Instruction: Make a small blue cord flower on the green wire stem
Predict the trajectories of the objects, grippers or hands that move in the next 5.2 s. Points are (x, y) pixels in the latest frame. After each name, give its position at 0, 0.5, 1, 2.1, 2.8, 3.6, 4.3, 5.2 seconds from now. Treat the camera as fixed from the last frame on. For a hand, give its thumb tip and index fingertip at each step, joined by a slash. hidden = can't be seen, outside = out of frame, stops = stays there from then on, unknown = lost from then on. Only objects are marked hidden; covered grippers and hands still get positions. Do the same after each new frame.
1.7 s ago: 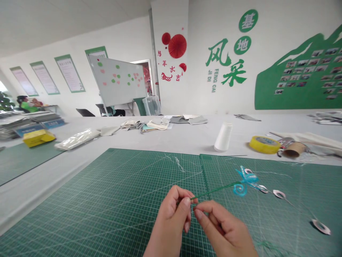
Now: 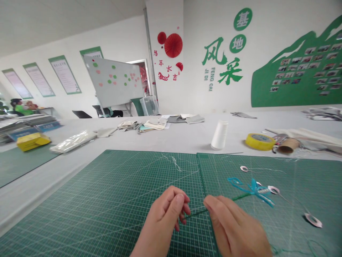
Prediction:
blue cord flower on green wire stem: (242, 196) (239, 204) (242, 203) (201, 169) (195, 166) (191, 162) (213, 186) (238, 203)
left hand: (184, 193)/(189, 207) (194, 208)/(198, 227) (195, 211)/(203, 224) (204, 212)/(197, 218) (204, 211)/(196, 209) (195, 202)/(187, 203) (179, 197)/(189, 194) (184, 196)/(180, 198)
right hand: (219, 210)/(205, 201) (207, 210)/(199, 202) (207, 209)/(201, 205) (209, 215)/(202, 216) (210, 205)/(207, 212) (198, 215)/(195, 224) (206, 216)/(199, 213) (229, 186)/(228, 193)

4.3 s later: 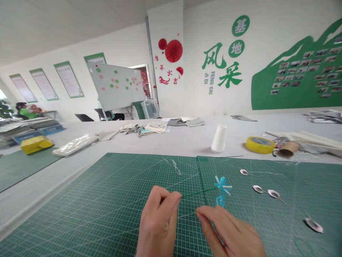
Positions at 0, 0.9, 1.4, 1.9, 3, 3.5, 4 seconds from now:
blue cord flower on green wire stem: (211, 189) (233, 205) (194, 151) (195, 168) (237, 205) (202, 165) (204, 192)
left hand: (178, 200)/(187, 197) (182, 199)/(178, 200) (176, 177)/(175, 181) (166, 177)/(172, 177) (185, 194)/(181, 199) (166, 177)/(167, 179) (172, 186)/(177, 194)
right hand: (204, 218)/(197, 215) (226, 190)/(226, 196) (204, 218)/(210, 231) (209, 227)/(217, 244) (216, 199)/(223, 213) unknown

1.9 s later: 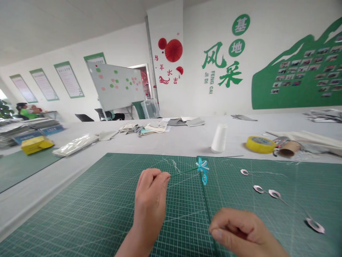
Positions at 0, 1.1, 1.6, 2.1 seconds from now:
blue cord flower on green wire stem: (194, 168) (237, 206) (202, 165) (204, 193)
left hand: (166, 178)/(172, 177) (185, 194)/(181, 200) (166, 177)/(167, 179) (172, 187)/(177, 194)
right hand: (209, 228)/(217, 245) (216, 200)/(224, 214) unknown

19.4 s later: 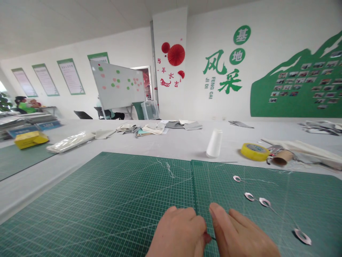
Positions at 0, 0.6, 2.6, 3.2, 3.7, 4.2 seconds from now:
blue cord flower on green wire stem: (213, 238) (203, 193) (218, 244) (202, 173) (200, 182) (208, 241)
left hand: (203, 232)/(198, 240) (175, 184)/(179, 196) (191, 215)/(192, 228) (178, 179)/(180, 187) (175, 180)/(179, 188) (191, 222)/(188, 227)
right hand: (218, 219)/(209, 211) (231, 192)/(225, 194) (239, 207)/(235, 204) (205, 221)/(211, 239) unknown

